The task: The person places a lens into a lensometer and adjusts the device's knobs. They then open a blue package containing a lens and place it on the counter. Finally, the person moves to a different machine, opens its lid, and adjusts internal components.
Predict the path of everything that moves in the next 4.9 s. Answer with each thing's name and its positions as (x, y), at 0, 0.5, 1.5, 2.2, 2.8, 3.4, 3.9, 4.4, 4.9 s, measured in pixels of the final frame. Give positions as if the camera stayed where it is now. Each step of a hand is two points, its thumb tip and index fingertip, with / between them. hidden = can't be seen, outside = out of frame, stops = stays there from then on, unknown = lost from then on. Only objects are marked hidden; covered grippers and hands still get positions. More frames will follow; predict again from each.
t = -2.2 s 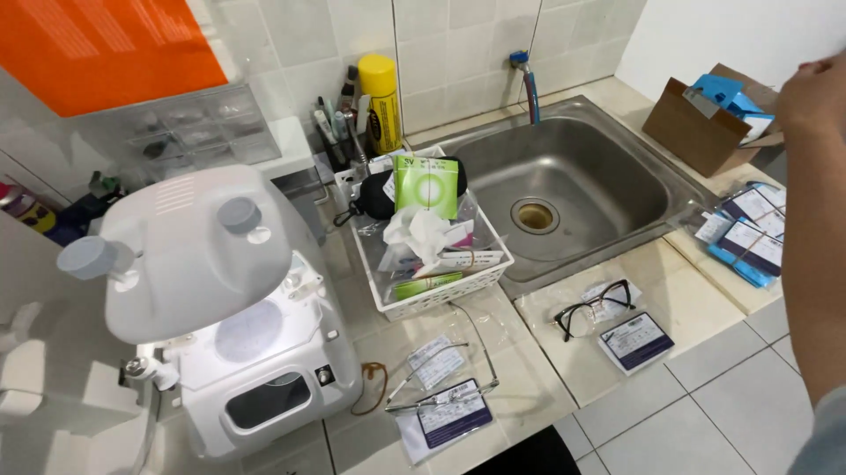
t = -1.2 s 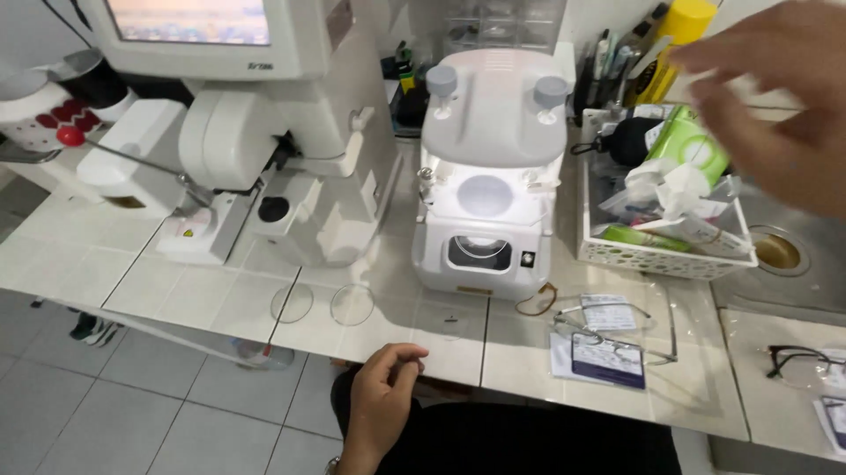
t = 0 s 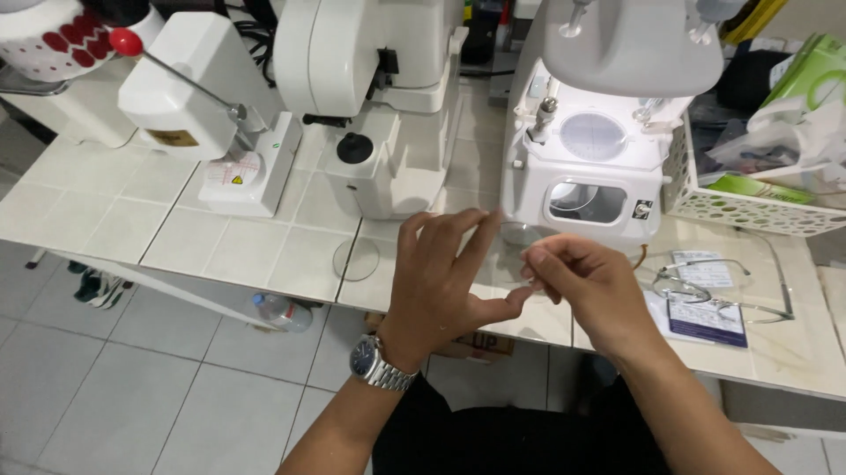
round clear lens blank: (521, 253) (588, 142) stops
left hand: (524, 287)/(498, 216) (557, 190)/(553, 147) (551, 167)/(566, 135) stops
right hand: (533, 252)/(525, 252) (620, 133)/(623, 129) (640, 159)/(628, 136) (644, 157)/(629, 134) stops

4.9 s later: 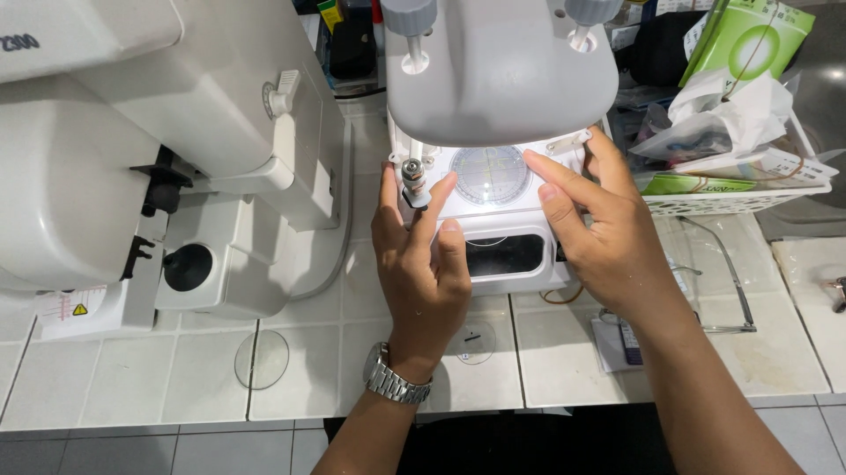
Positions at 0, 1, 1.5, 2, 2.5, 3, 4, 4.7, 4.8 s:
lens blocker swing arm with metal tip: (412, 172) (412, 172) (412, 172) (412, 172) (412, 172) (412, 172) (412, 172) (412, 172) (436, 174)
left hand: (442, 227)/(451, 180) (444, 224)/(452, 178) (416, 252)/(431, 209) (393, 336)/(407, 298) (401, 340)/(421, 317) (393, 375)/(423, 348) (411, 366)/(429, 342) (413, 349)/(435, 335) (413, 347)/(435, 335)
right hand: (551, 189)/(527, 157) (554, 187)/(534, 157) (692, 76)/(658, 71) (288, 261)/(277, 232) unknown

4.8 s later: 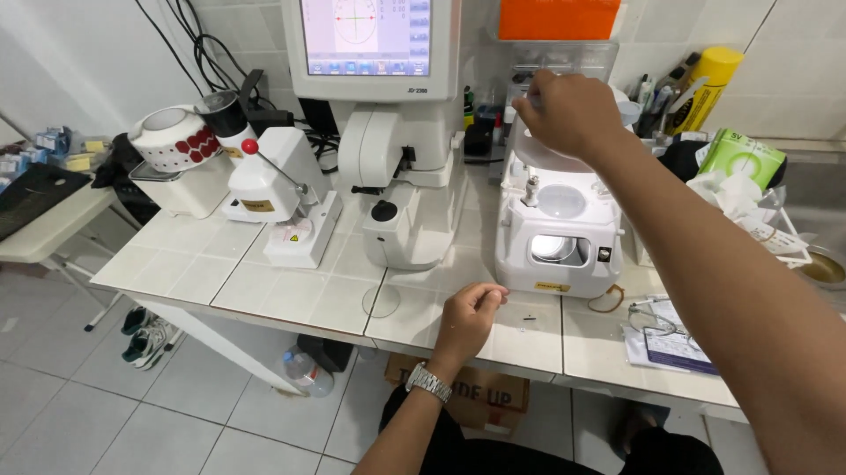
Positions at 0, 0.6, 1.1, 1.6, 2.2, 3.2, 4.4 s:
round clear lens blank: (560, 201) (560, 201) (560, 201) (560, 201) (514, 200) (512, 206) (576, 361)
lens blocker swing arm with metal tip: (533, 183) (567, 186) (564, 184) (563, 184) (519, 177) stops
left hand: (495, 293)/(508, 296) (481, 251)/(499, 251) (535, 102)/(533, 117) (531, 106)/(524, 113) (497, 169)/(507, 188) (519, 195)/(518, 201) (536, 331)/(523, 312)
right hand: (516, 100)/(540, 102) (520, 113)/(522, 108) (521, 122)/(521, 120) (523, 126)/(526, 124) (511, 110)/(529, 91) (526, 202)/(519, 212) (587, 366)/(578, 362)

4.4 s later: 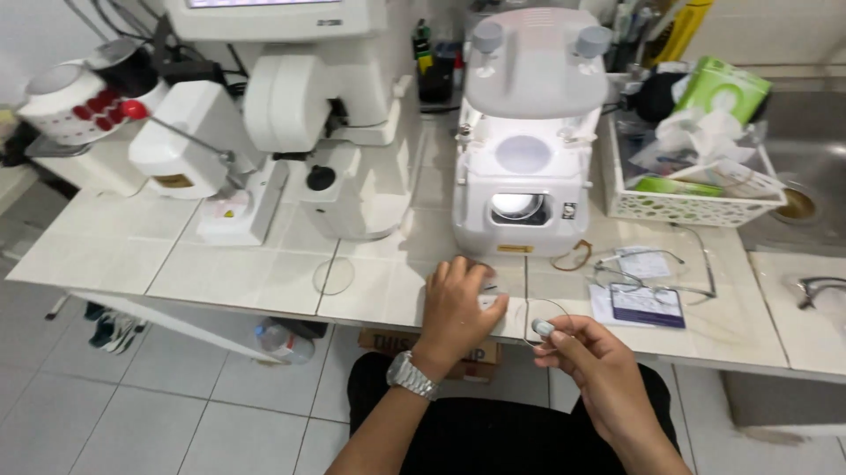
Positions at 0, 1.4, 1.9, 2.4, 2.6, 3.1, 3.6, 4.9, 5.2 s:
round clear lens blank: (545, 325) (801, 320) stops
round clear lens blank: (333, 276) (333, 276) (342, 274) (430, 285) (490, 296) (503, 296) stops
small clear demo lens with black mark: (490, 292) (303, 285) hidden hidden hidden (579, 163) (527, 149) stops
left hand: (503, 296)/(490, 276) (308, 297)/(302, 279) (364, 285)/(326, 263) (446, 293)/(418, 264) (507, 308)/(476, 277) (493, 252)/(478, 223) (498, 173)/(505, 150) (500, 171)/(509, 143) (499, 172)/(509, 143)
right hand: (555, 332)/(546, 327) (830, 309)/(838, 298) unknown

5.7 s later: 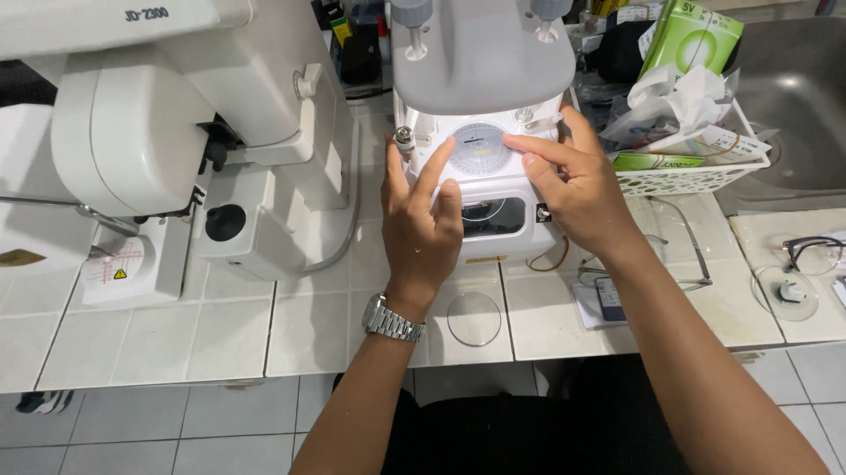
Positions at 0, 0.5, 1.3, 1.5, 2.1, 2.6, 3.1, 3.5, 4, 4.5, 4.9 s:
round clear lens blank: (473, 319) (473, 319) (473, 319) (473, 319) (473, 319) (473, 319) (473, 319) (471, 321) (524, 287) (515, 324) (481, 337)
small clear demo lens with black mark: (478, 145) (479, 147) (478, 147) (477, 147) (474, 148) (478, 149) (478, 149) (462, 224) (446, 294) (455, 303) (461, 310)
left hand: (447, 183)/(451, 139) (445, 185)/(450, 143) (446, 185)/(450, 144) (446, 185)/(450, 145) (445, 184)/(449, 144) (446, 187)/(449, 146) (474, 232)/(476, 190) (482, 185)/(493, 151) (446, 317)/(462, 287) (497, 343)/(501, 334) (461, 327)/(480, 314)
right hand: (532, 159)/(512, 137) (563, 155)/(567, 193) (556, 182)/(554, 180) (560, 177)/(560, 196) (558, 180)/(557, 189) (557, 185)/(555, 175) (559, 247)/(556, 228) (474, 352)/(486, 301) (525, 307)/(535, 266) (517, 338)/(530, 338) (481, 369)/(491, 292)

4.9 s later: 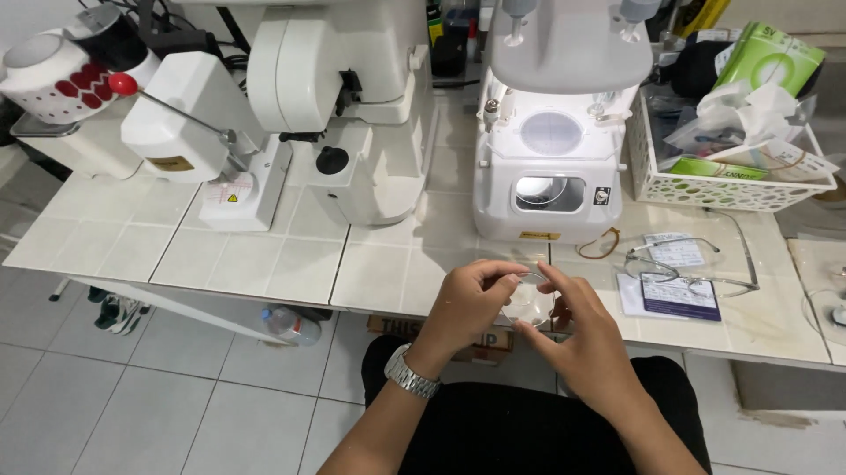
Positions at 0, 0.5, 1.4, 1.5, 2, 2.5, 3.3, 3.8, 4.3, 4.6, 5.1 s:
round clear lens blank: (527, 297) (523, 299) (517, 289) (517, 289) (516, 289) (574, 206) (552, 134) stops
left hand: (513, 278)/(531, 274) (494, 253)/(497, 242) (465, 241)/(474, 239) (465, 241)/(474, 239) (465, 243)/(474, 239) (459, 229)/(464, 217) (512, 159)/(527, 136) stops
right hand: (522, 326)/(542, 261) (506, 320)/(533, 273) (493, 314)/(532, 273) (492, 313)/(532, 273) (492, 311)/(534, 272) (552, 235)/(586, 180) (590, 159)/(585, 130) stops

